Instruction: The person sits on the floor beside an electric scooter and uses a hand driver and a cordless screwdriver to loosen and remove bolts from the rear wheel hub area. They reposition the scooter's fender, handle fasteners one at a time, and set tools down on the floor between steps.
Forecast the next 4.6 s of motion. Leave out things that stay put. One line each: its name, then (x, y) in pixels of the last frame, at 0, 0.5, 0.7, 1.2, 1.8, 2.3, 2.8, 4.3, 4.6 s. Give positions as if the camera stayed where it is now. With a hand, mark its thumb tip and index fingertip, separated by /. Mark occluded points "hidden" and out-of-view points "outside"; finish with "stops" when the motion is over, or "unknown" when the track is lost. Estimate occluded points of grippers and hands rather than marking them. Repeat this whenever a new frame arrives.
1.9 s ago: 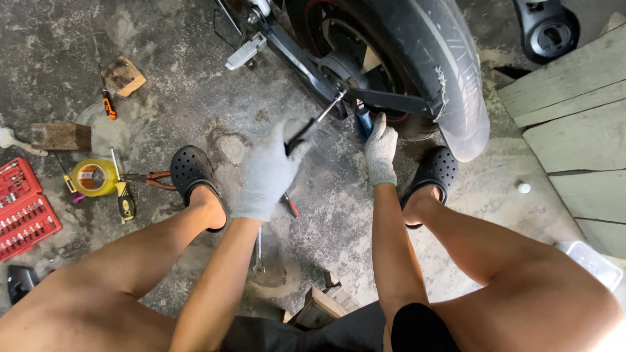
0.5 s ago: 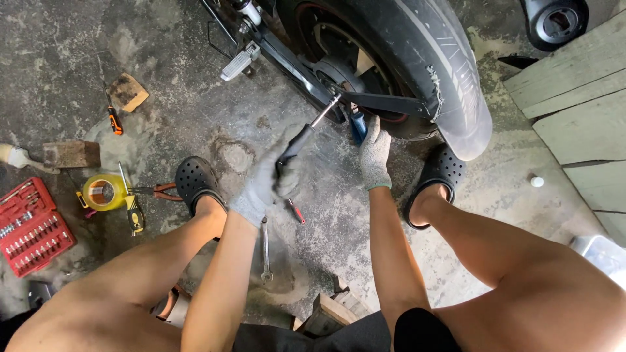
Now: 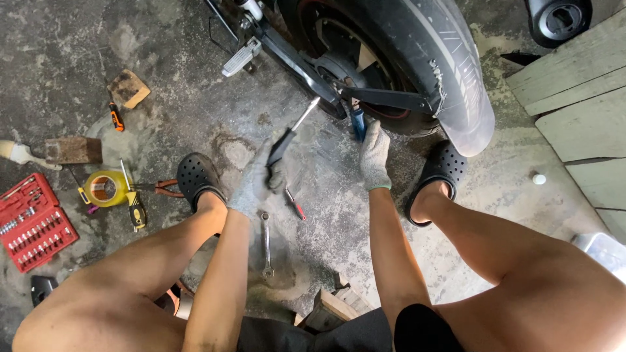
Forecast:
black-handled ratchet driver: (291, 133) (245, 194) (222, 177) stops
blue-handled pliers: (357, 120) (346, 189) (317, 196) stops
left hand: (267, 141)/(282, 160) (254, 203)/(247, 217) (275, 172)/(264, 170) (335, 96)/(331, 93) (328, 99)/(342, 113) (322, 91)/(326, 98) (320, 95)/(329, 107) (308, 98)/(327, 115) (315, 102)/(319, 103)
right hand: (378, 117)/(356, 120) (343, 194)/(363, 189) (342, 187)/(359, 173) (371, 94)/(367, 108) (378, 107)/(368, 116) (376, 98)/(364, 113) (361, 98)/(357, 116) (366, 115)/(357, 116) (354, 113)/(346, 113)

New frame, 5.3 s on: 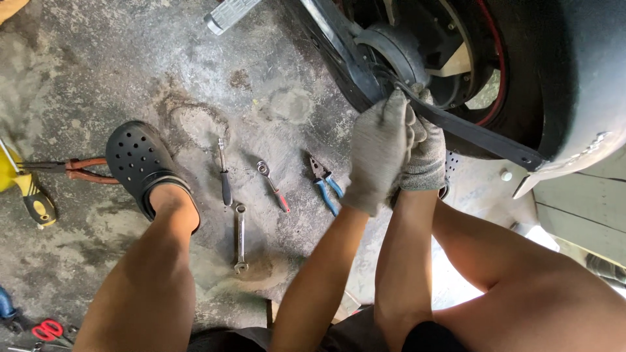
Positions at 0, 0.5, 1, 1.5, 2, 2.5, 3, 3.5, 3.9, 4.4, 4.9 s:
left hand: (408, 107)/(412, 127) (413, 106)/(420, 124) (292, 128)/(292, 124) (330, 123)/(333, 121) outside outside outside outside outside outside outside
right hand: (422, 108)/(409, 114) (441, 104)/(428, 108) (429, 108)/(416, 113) (384, 139)/(381, 130) outside/(555, 333) outside outside outside outside outside outside/(439, 351)

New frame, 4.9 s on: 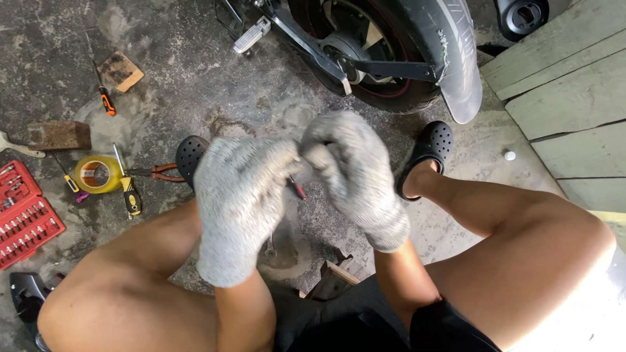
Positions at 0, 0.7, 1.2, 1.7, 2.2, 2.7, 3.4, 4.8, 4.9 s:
blue-handled pliers: (331, 171) (331, 171) (331, 171) (337, 170) (345, 156) (383, 111) (381, 110) (365, 110) (363, 112)
small metal bolt: (310, 153) (286, 128) (287, 129) (281, 135) (278, 139) stops
left hand: (290, 165)/(293, 148) (277, 133)/(279, 120) (282, 131)/(282, 122) (287, 142)/(282, 138) (339, 156)/(334, 145) (373, 107)/(371, 95) (364, 99)/(353, 86) (353, 99)/(347, 92) (354, 98)/(349, 91)
right hand: (306, 153)/(309, 145) (293, 125)/(297, 120) (299, 126)/(302, 129) (326, 190)/(345, 175) (343, 163)/(349, 161) (373, 115)/(388, 111) (400, 117)/(398, 117) (387, 117)/(383, 114) (386, 116)/(380, 115)

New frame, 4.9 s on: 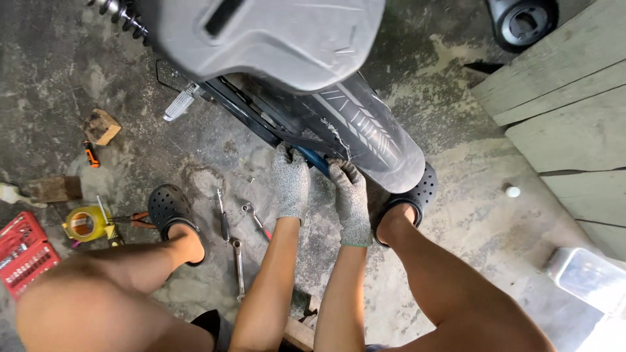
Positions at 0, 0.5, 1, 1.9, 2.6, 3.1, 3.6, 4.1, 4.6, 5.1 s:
black-handled ratchet driver: (223, 214) (223, 214) (223, 214) (223, 214) (214, 179) (217, 176) (208, 177) (207, 176) (208, 179) (214, 184)
blue-handled pliers: (313, 159) (306, 149) (296, 152) (309, 152) (299, 162) (297, 166) stops
left hand: (298, 149)/(297, 139) (293, 142)/(291, 132) (287, 143)/(285, 134) (221, 225)/(214, 230) (218, 199)/(208, 181) (219, 185)/(212, 173) (206, 194)/(198, 177) (208, 193)/(207, 177) (202, 196)/(207, 198) (217, 203)/(199, 187)
right hand: (334, 167)/(332, 162) (324, 153)/(327, 152) (327, 150)/(317, 146) (342, 149)/(341, 140) (340, 155)/(331, 149) (337, 157)/(330, 153) (335, 156)/(328, 155) (337, 161)/(330, 159) stops

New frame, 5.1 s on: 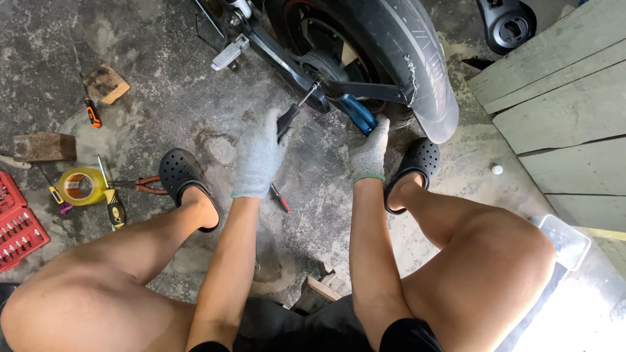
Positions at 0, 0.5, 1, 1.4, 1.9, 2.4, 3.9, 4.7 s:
black-handled ratchet driver: (296, 108) (293, 111) (300, 114) (297, 112) (296, 110) (295, 107) (297, 108) (300, 93)
blue-handled pliers: (356, 112) (357, 114) (359, 117) (358, 114) (360, 116) (359, 114) (360, 112) (365, 102)
left hand: (293, 130)/(275, 115) (283, 119)/(288, 130) (291, 126)/(287, 115) (284, 142)/(283, 123) (289, 127)/(289, 121) (280, 125)/(278, 115) (284, 122)/(287, 115) (293, 120)/(278, 100)
right hand: (383, 113)/(373, 116) (385, 114)/(375, 114) (388, 116)/(377, 116) (389, 115)/(379, 114) (390, 115)/(379, 115) (389, 116)/(380, 115) (391, 111)/(379, 112) (392, 102)/(381, 100)

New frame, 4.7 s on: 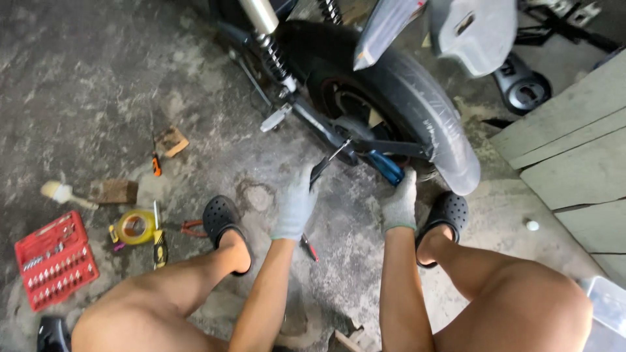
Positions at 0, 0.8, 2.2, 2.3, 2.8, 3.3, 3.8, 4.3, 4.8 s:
black-handled ratchet driver: (327, 160) (326, 162) (321, 168) (323, 169) (324, 168) (324, 168) (323, 142) (345, 163) (330, 159)
left hand: (321, 183)/(308, 167) (316, 176)/(316, 177) (315, 178)/(313, 179) (322, 183)/(317, 178) (323, 183)/(320, 178) (324, 185)/(317, 168) (328, 165)/(322, 181) (343, 169)/(337, 178) (335, 179)/(332, 175)
right hand: (409, 165)/(400, 164) (412, 164)/(403, 166) (408, 169)/(399, 170) (407, 170)/(399, 171) (405, 172)/(395, 175) stops

